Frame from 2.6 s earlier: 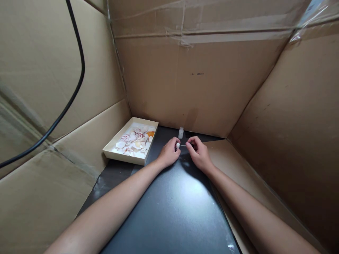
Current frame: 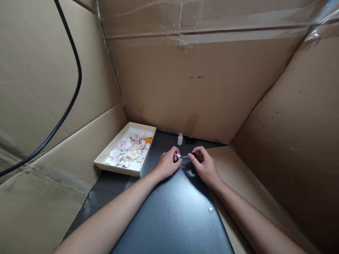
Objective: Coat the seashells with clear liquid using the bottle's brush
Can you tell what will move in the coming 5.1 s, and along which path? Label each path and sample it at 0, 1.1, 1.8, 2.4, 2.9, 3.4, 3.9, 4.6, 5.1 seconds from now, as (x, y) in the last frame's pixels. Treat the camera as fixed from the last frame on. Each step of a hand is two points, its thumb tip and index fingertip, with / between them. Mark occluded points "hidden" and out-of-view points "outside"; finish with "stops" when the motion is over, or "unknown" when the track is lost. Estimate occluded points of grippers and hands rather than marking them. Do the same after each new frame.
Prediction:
right hand: (189, 155)/(193, 155) (188, 156)/(193, 154) (189, 156)/(192, 154) (189, 156)/(190, 154) (189, 156)/(189, 155) (188, 157)/(189, 156) (195, 151)/(194, 154) (191, 154)/(189, 157) (190, 155)/(190, 156)

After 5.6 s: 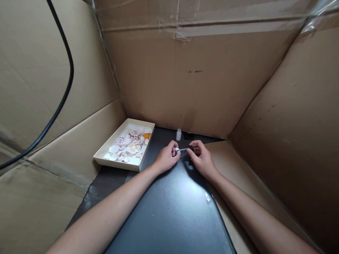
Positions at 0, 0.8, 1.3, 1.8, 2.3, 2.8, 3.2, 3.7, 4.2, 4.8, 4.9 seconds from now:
right hand: (188, 149)/(190, 146) (188, 148)/(190, 147) (187, 149)/(189, 148) (187, 149)/(190, 149) (188, 149)/(189, 149) (186, 152)/(186, 153) stops

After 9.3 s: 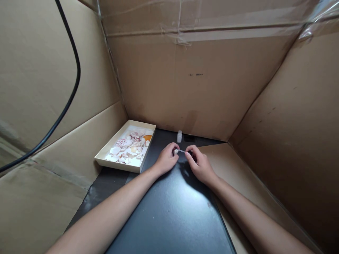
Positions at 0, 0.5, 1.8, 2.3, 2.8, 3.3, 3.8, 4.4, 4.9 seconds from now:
small white seashell: (176, 151) (176, 151) (176, 151) (176, 151) (176, 151) (176, 152) (176, 152) (176, 151) (145, 130)
left hand: (176, 155)/(179, 151) (175, 156)/(179, 152) (176, 156)/(179, 151) (176, 155)/(179, 151) (176, 155)/(179, 151) (176, 155)/(179, 151) (176, 155)/(179, 151) (176, 155)/(178, 151) (145, 135)/(146, 131)

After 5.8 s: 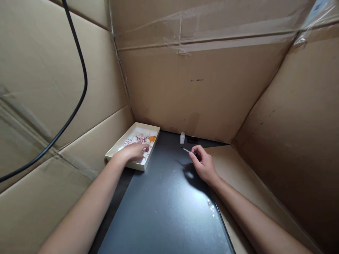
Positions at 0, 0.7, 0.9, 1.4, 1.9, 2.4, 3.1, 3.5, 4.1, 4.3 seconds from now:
black-capped applicator brush: (191, 152) (192, 153) (191, 153) (191, 153) (191, 154) (191, 153) (195, 145) (188, 124) (186, 127) (186, 127)
small white seashell: hidden hidden hidden hidden (135, 137) (148, 141) (203, 180) (199, 173) (201, 178) (201, 178)
left hand: (141, 158)/(146, 153) (143, 155)/(144, 154) (144, 154)/(145, 154) (145, 150)/(139, 152) (138, 139)/(134, 142) (150, 144)/(150, 143) (205, 186)/(207, 181) (201, 178)/(202, 173) (204, 184)/(204, 178) (204, 185)/(205, 178)
right hand: (190, 153)/(192, 156) (190, 153)/(192, 155) (190, 153)/(192, 156) (189, 153)/(192, 155) (189, 154)/(191, 156) (190, 153)/(192, 155) (196, 145)/(196, 145) (188, 125)/(189, 123) (186, 127)/(187, 125) (185, 127)/(184, 125)

